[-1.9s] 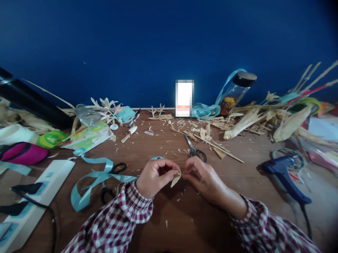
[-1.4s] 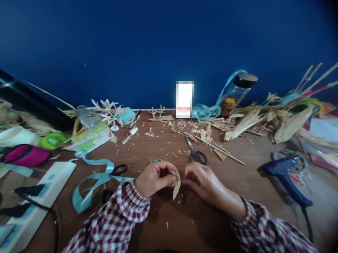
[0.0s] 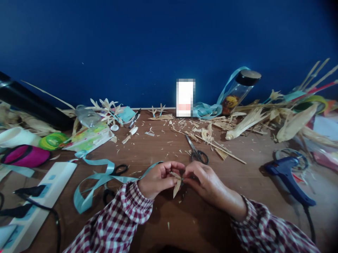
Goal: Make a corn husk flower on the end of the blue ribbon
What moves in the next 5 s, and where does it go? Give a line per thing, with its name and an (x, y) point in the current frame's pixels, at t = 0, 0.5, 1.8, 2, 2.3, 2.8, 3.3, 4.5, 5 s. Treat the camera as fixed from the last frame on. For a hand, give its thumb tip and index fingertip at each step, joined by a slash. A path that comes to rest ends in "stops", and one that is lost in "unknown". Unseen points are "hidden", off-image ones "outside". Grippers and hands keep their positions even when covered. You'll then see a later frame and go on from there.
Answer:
small corn husk flower: (177, 183) (179, 180) (180, 177) (180, 176) (182, 173) (189, 157) (182, 162) (184, 167) (186, 167)
left hand: (182, 181)/(184, 168) (183, 176)/(182, 168) (183, 178)/(184, 165) (183, 178)/(184, 163) (184, 177)/(184, 162) (177, 168)/(178, 162) (186, 172)/(185, 173) (188, 176)/(185, 178) (186, 177)/(183, 180)
right hand: (185, 179)/(185, 179) (185, 179)/(186, 179) (189, 174)/(189, 175) (189, 173)/(189, 174) (188, 173)/(191, 173) (192, 166)/(199, 162) (188, 171)/(192, 164) (187, 175)/(185, 175) (186, 176)/(189, 176)

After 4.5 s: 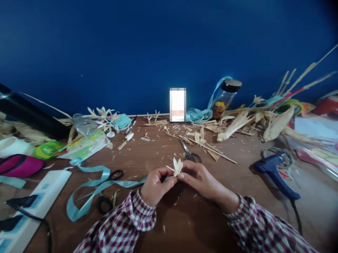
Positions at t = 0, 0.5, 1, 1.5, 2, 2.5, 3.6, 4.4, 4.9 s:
small corn husk flower: (177, 168) (179, 169) (181, 169) (189, 169) (213, 157) (209, 158) (180, 164) stops
long light blue ribbon: (99, 183) (100, 182) (96, 184) (94, 188) (123, 163) (141, 157) (102, 163) (104, 161) (106, 160)
left hand: (181, 176)/(179, 180) (180, 178)/(177, 181) (179, 178)/(178, 179) (181, 187)/(178, 180) (105, 163)/(106, 161) (125, 151)/(122, 142) (140, 175)/(139, 173) (183, 192)/(179, 179) (181, 192)/(180, 178)
right hand: (179, 175)/(178, 175) (179, 177)/(182, 177) (178, 178)/(182, 178) (186, 177)/(187, 179) (211, 164)/(214, 166) (207, 165)/(210, 167) (184, 172)/(184, 173) (186, 172)/(184, 166) (186, 171)/(184, 172)

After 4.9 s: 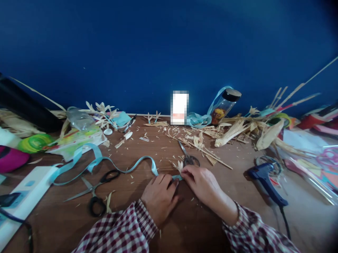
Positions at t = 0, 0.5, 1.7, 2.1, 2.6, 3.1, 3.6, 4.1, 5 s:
long light blue ribbon: (104, 158) (108, 157) (109, 156) (110, 156) (113, 156) (114, 156) (114, 156) (109, 157) (106, 157)
dark blue hot glue gun: (264, 177) (264, 177) (264, 177) (264, 177) (264, 177) (264, 177) (265, 176) (302, 175) (207, 182)
left hand: (179, 195)/(178, 181) (180, 194)/(179, 180) (181, 194)/(179, 181) (180, 193)/(179, 180) (182, 197)/(179, 180) (182, 198)/(178, 179) (182, 198)/(179, 179) (182, 198)/(179, 179) (184, 200)/(177, 181)
right hand: (185, 173)/(182, 174) (186, 198)/(183, 200) (194, 191)/(190, 190) (190, 198)/(184, 198) (191, 202)/(188, 204) (242, 186)/(244, 199) (264, 183)/(273, 180) (303, 186)/(295, 186) (212, 196)/(208, 190)

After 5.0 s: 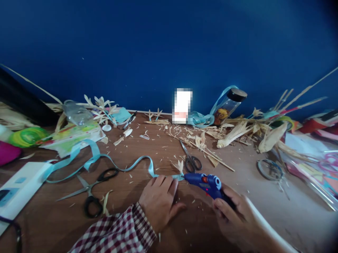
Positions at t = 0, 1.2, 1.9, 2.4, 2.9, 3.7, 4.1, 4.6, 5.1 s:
dark blue hot glue gun: (209, 184) (217, 185) (211, 185) (207, 181) (207, 182) (208, 183) (209, 183) (214, 186) (209, 186)
right hand: (215, 199)/(210, 193) (223, 199)/(222, 206) (217, 199)/(217, 204) (211, 196)/(210, 197) unknown

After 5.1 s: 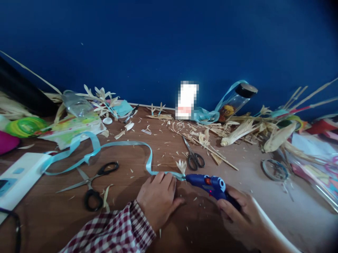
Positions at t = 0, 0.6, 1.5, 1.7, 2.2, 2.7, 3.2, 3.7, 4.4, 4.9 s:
dark blue hot glue gun: (212, 185) (214, 183) (211, 183) (213, 183) (219, 183) (216, 185) (212, 183) (212, 185) (206, 180) (206, 180)
left hand: (182, 198)/(175, 182) (167, 182)/(178, 171) (171, 179)/(176, 176) stops
right hand: (218, 199)/(213, 195) (219, 198)/(214, 192) (216, 196)/(209, 188) (217, 197)/(211, 188) (224, 198)/(219, 191) (221, 200)/(215, 191) (217, 198)/(212, 192) (216, 199)/(212, 193) (210, 194)/(206, 187) (211, 194)/(207, 187)

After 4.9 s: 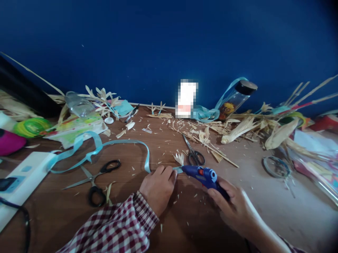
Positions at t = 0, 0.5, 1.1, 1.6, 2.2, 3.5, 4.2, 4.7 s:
small corn husk flower: (180, 160) (180, 160) (180, 160) (180, 160) (180, 160) (180, 158) (191, 157) (194, 159)
long light blue ribbon: (108, 143) (108, 143) (108, 143) (109, 143) (112, 142) (111, 142) (108, 143) (115, 140)
dark blue hot glue gun: (206, 176) (209, 176) (208, 180) (210, 180) (251, 179) (292, 177) stops
left hand: (173, 178)/(175, 174) (172, 179)/(175, 173) (174, 177)/(174, 175) (174, 177)/(174, 175) (167, 179)/(175, 172) (170, 179)/(174, 174) (184, 165)/(182, 176) (180, 171)/(181, 173)
right hand: (210, 190)/(207, 184) (211, 190)/(208, 185) (214, 195)/(215, 199) (215, 193)/(213, 191) (263, 191)/(252, 178) (185, 161)/(186, 161) (194, 157)/(195, 159) (195, 167)/(192, 162)

